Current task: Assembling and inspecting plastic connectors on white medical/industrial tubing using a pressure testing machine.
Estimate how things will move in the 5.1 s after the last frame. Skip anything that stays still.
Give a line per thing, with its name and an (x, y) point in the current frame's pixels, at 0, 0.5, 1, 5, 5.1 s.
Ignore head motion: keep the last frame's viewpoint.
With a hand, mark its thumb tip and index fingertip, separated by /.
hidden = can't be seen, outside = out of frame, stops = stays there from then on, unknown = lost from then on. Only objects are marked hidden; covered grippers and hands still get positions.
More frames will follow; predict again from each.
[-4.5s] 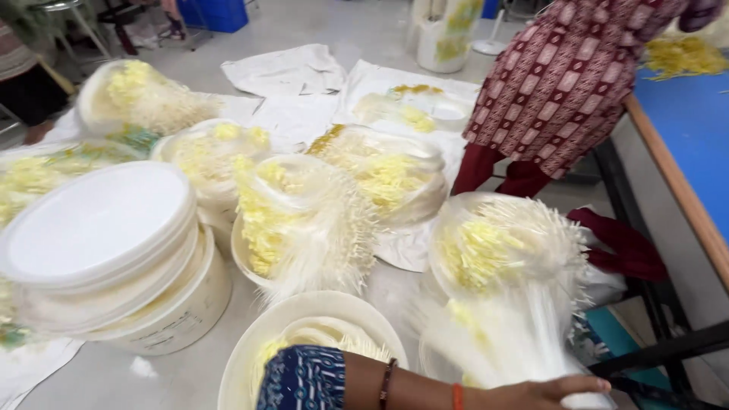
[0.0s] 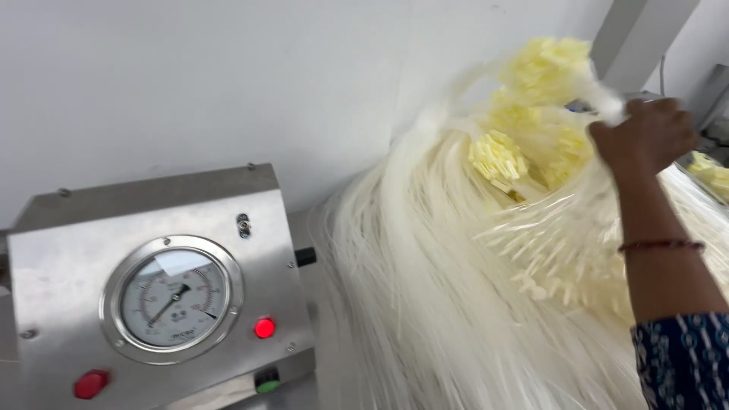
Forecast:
white tubing bundle with yellow connectors: (592, 97) (597, 132) (606, 159) hidden hidden
right hand: (598, 135)/(628, 123) (600, 188)/(649, 134) (634, 232)/(643, 165) (551, 266)/(534, 247) outside/(531, 359)

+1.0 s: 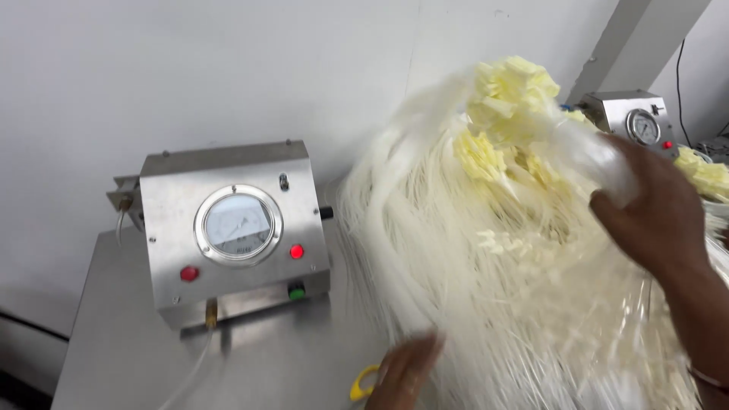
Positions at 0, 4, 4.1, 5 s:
white tubing bundle with yellow connectors: hidden hidden (386, 341) (421, 325)
white tubing bundle with yellow connectors: hidden hidden (440, 280) (554, 317)
right hand: (594, 199)/(603, 143) (538, 239)/(525, 224) (554, 352)/(513, 313) outside/(573, 377)

